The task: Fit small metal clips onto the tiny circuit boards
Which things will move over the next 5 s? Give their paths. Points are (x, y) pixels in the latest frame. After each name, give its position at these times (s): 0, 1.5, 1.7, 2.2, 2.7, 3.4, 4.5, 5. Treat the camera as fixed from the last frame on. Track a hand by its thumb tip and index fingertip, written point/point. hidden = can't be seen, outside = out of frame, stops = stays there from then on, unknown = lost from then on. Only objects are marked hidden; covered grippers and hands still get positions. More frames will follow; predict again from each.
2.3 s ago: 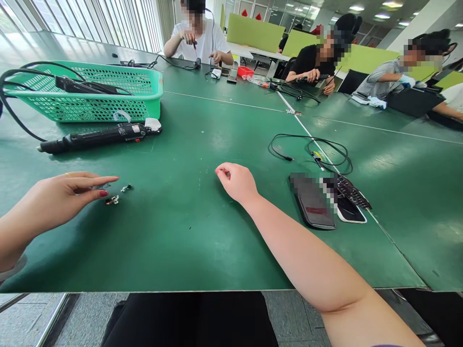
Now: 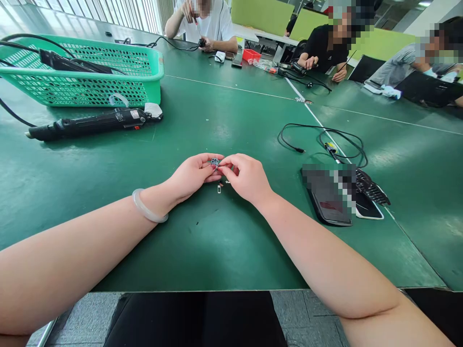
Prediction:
tiny blue circuit board: (215, 163) (217, 164) (216, 164) (216, 164) (215, 162) (211, 159) (205, 154) (210, 157)
tiny metal clip piece: (227, 182) (227, 182) (227, 182) (227, 182) (227, 182) (227, 182) (221, 174) hidden
left hand: (217, 166)/(226, 160) (222, 169)/(226, 160) (221, 169)/(225, 160) (220, 168)/(225, 160) (217, 166)/(222, 161) (217, 165)/(217, 155) (210, 157)/(206, 152) (213, 160)/(211, 153)
right hand: (222, 168)/(219, 168) (222, 163)/(222, 169) (222, 163)/(222, 168) (221, 162)/(221, 169) (221, 165)/(221, 169) (229, 177)/(229, 183) (222, 174)/(220, 174) (223, 179)/(222, 186)

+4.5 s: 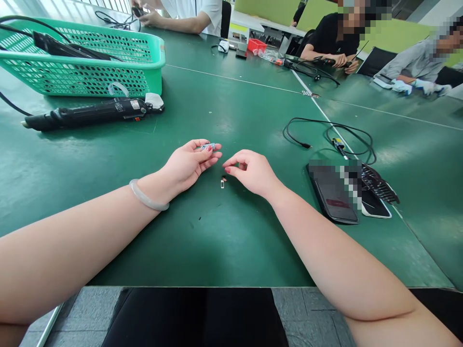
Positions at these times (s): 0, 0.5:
right hand: (225, 168)/(223, 168) (227, 173)/(225, 180)

